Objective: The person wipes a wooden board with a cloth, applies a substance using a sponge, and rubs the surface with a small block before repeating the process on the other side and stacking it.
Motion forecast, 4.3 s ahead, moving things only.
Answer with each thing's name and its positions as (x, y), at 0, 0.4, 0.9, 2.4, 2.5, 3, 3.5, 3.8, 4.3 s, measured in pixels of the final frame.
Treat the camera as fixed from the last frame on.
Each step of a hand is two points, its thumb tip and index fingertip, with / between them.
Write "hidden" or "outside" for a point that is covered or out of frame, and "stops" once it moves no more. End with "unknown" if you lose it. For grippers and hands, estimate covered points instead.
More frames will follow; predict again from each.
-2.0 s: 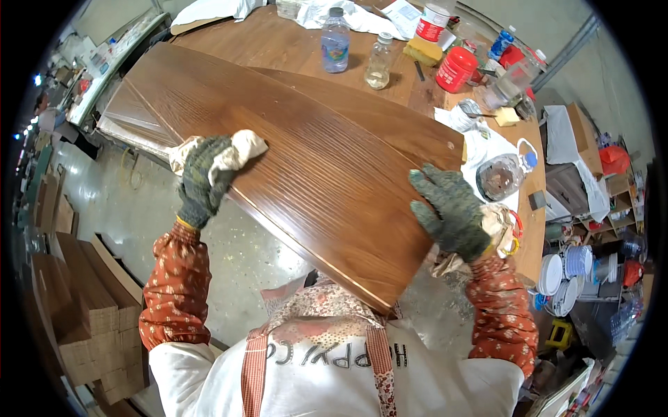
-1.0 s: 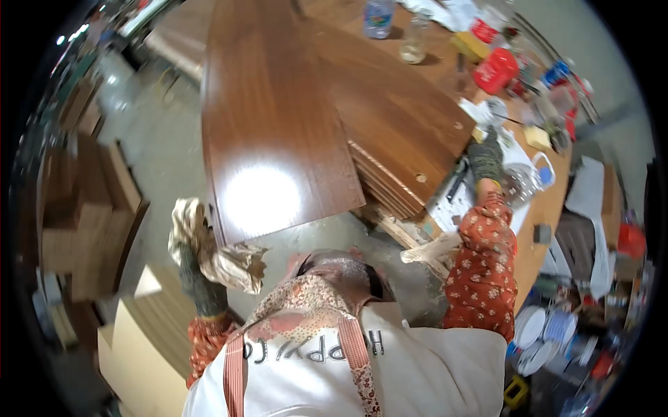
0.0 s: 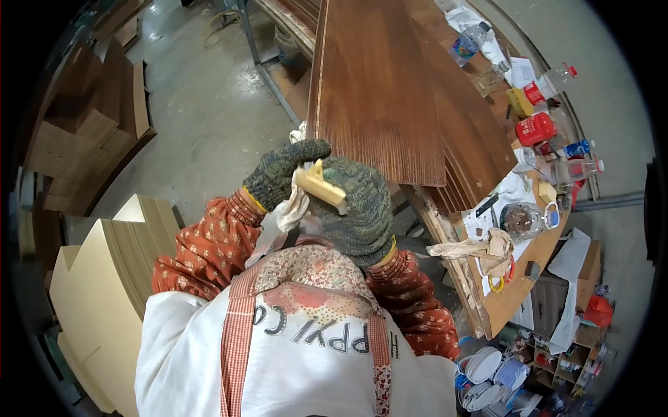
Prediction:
long brown wooden board: (371, 73) (330, 78) (249, 99) (306, 34) (313, 36) (298, 54) (308, 32) (320, 35) (315, 4)
off-white wiping cloth: (293, 193) (251, 197) (145, 207) (124, 90) (142, 63) (182, 8) outside outside outside
worn yellow sponge block: (319, 186) (459, 215) (323, 146) (233, 17) (229, 15) (215, 6) outside outside outside
left hand: (316, 157)/(325, 149) (238, 161)/(244, 154) (125, 197)/(134, 176) (125, 87)/(128, 86) (146, 58)/(151, 59) (185, 8)/(189, 4) outside outside outside
right hand: (317, 203)/(330, 176) (427, 212)/(451, 201) (317, 165)/(334, 134) (224, 30)/(234, 27) (220, 26)/(232, 24) (206, 18)/(214, 17) (227, 5)/(240, 3) outside outside

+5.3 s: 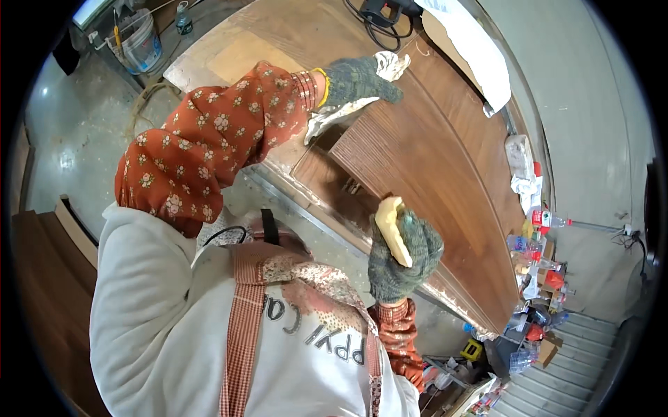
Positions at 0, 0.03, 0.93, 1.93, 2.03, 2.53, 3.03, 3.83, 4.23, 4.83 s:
long brown wooden board: (444, 198) (442, 195) (437, 208) (457, 247) stops
off-white wiping cloth: (365, 89) (364, 88) (357, 87) (502, 230) (501, 245) (503, 234) (511, 256) (512, 282) (515, 269) (516, 267)
worn yellow sponge block: (392, 229) (385, 225) (409, 241) (478, 309) (459, 300) (483, 317) (495, 340) (486, 336) (501, 343) (497, 332)
left hand: (401, 101)/(391, 78) (399, 99)/(389, 76) (393, 102)/(383, 79) (499, 244)/(505, 230) (499, 259)/(504, 247) (498, 245)/(505, 230) (505, 265)/(511, 253) (507, 288)/(512, 279) (509, 276)/(515, 265) (512, 273)/(517, 263)
right hand: (372, 220)/(393, 205) (375, 224)/(396, 209) (392, 238)/(410, 232) (470, 306)/(479, 306) (452, 299)/(469, 298) (477, 313)/(483, 309) (495, 331)/(494, 334) (483, 335)/(490, 333) (500, 339)/(500, 338) (496, 329)/(498, 328)

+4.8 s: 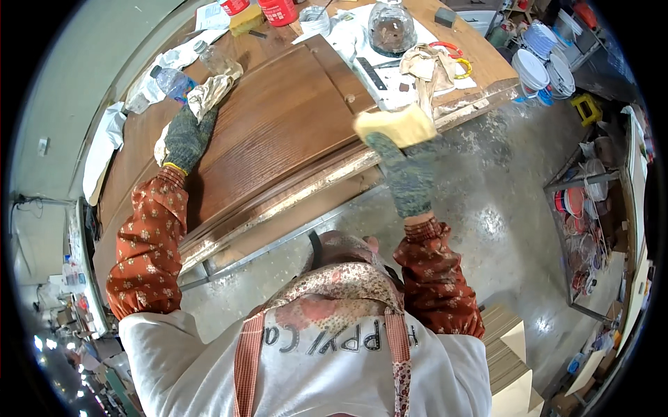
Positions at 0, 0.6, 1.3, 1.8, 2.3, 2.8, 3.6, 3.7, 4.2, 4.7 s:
off-white wiping cloth: (204, 102) (199, 110) (193, 116) (295, 104) (263, 172) (249, 185) (182, 248) (146, 269) (192, 239) (139, 279)
worn yellow sponge block: (395, 127) (373, 96) (318, 19) (330, 46) hidden hidden hidden hidden hidden hidden
left hand: (212, 110)/(204, 97) (214, 112)/(202, 105) (211, 117)/(209, 98) (362, 111)/(347, 72) (280, 172)/(251, 165) (264, 200)/(249, 198) (194, 242)/(174, 234) (162, 271)/(149, 264) (210, 238)/(192, 220) (139, 286)/(138, 281)
right hand: (368, 135)/(385, 117) (357, 117)/(364, 93) (319, 36)/(328, 13) (298, 23)/(297, 10) (264, 75)/(251, 73) (266, 70)/(252, 69) (292, 50)/(282, 49) (293, 49)/(286, 47) (154, 174)/(148, 164) (140, 202)/(127, 195)

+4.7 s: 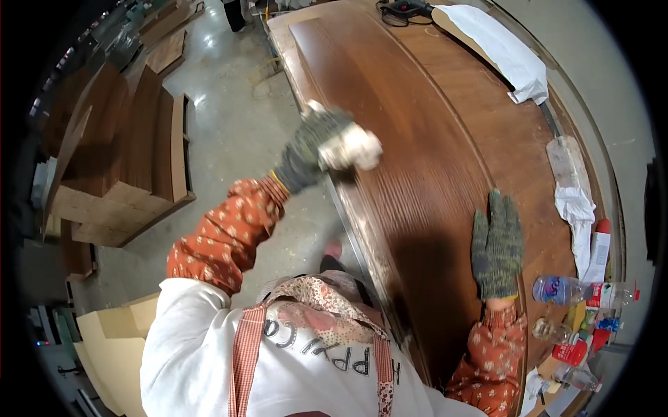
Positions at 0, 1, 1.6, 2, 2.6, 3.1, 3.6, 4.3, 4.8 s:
long brown wooden board: (428, 208) (428, 208) (428, 208) (411, 229) (452, 226) (478, 251) (475, 261) (515, 306) (504, 284)
off-white wiping cloth: (347, 144) (294, 52) (455, 95) (434, 282) (461, 210) (515, 113) outside (530, 310) (517, 395)
left hand: (334, 146)/(340, 137) (290, 59)/(293, 38) (399, 73)/(419, 72) (418, 79)/(432, 83) (439, 60)/(460, 66) outside outside (532, 111)/(536, 101) (508, 107)/(520, 108)
right hand: (476, 216)/(492, 191) (448, 159)/(460, 131) (402, 84)/(445, 65) (453, 268)/(492, 271) (457, 220)/(494, 213) (458, 71)/(515, 69) outside (581, 322)/(583, 325) (551, 404)/(556, 401)

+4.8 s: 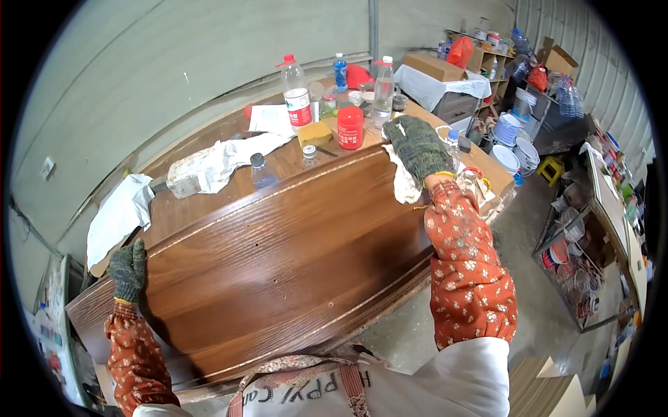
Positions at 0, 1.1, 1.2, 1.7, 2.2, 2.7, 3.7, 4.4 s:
long brown wooden board: (266, 250) (288, 292) (289, 290) (289, 290) (289, 290) (289, 290) (277, 303) (285, 294)
off-white wiping cloth: (403, 172) (396, 197) (396, 195) (331, 233) (352, 155) stops
worn yellow sponge block: hidden hidden hidden hidden (395, 178) (395, 178) (391, 183) (431, 147)
left hand: (135, 253)/(135, 243) (177, 272)/(180, 258) (179, 270)/(181, 258) (178, 270)/(179, 258) (172, 276)/(173, 263) (151, 283)/(151, 274) (148, 290)/(151, 277) (155, 286)/(157, 271)
right hand: (395, 131)/(396, 122) (367, 184)/(371, 169) (368, 183)/(371, 169) (306, 234)/(300, 213) (367, 124)/(380, 112) (448, 182)/(448, 185) (407, 179)/(393, 171) (435, 146)/(427, 146)

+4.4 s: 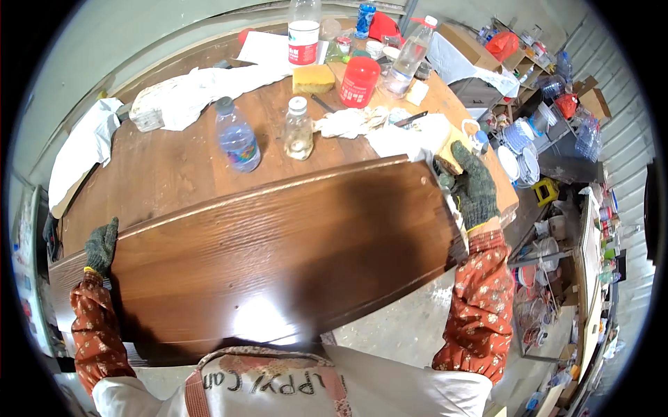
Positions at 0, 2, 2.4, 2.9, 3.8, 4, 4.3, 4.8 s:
long brown wooden board: (240, 271) (153, 283) (157, 278) (134, 281) (107, 262) (107, 256) (113, 244) (131, 230)
worn yellow sponge block: (453, 149) (522, 112) (505, 123) (383, 153) (108, 233) (98, 230) (88, 234) (53, 272)
left hand: (109, 239)/(111, 222) (38, 262)/(37, 256) (39, 264)/(31, 252) (37, 269)/(33, 262) (49, 273)/(44, 266) (51, 275)/(42, 266) (60, 280)/(48, 268) (63, 292)/(55, 273)
right hand: (459, 152)/(448, 146) (492, 95)/(523, 107) (488, 104)/(509, 109) (302, 134)/(364, 116) (99, 244)/(96, 218) (96, 250)/(85, 221) (86, 257)/(77, 232) (60, 292)/(41, 276)

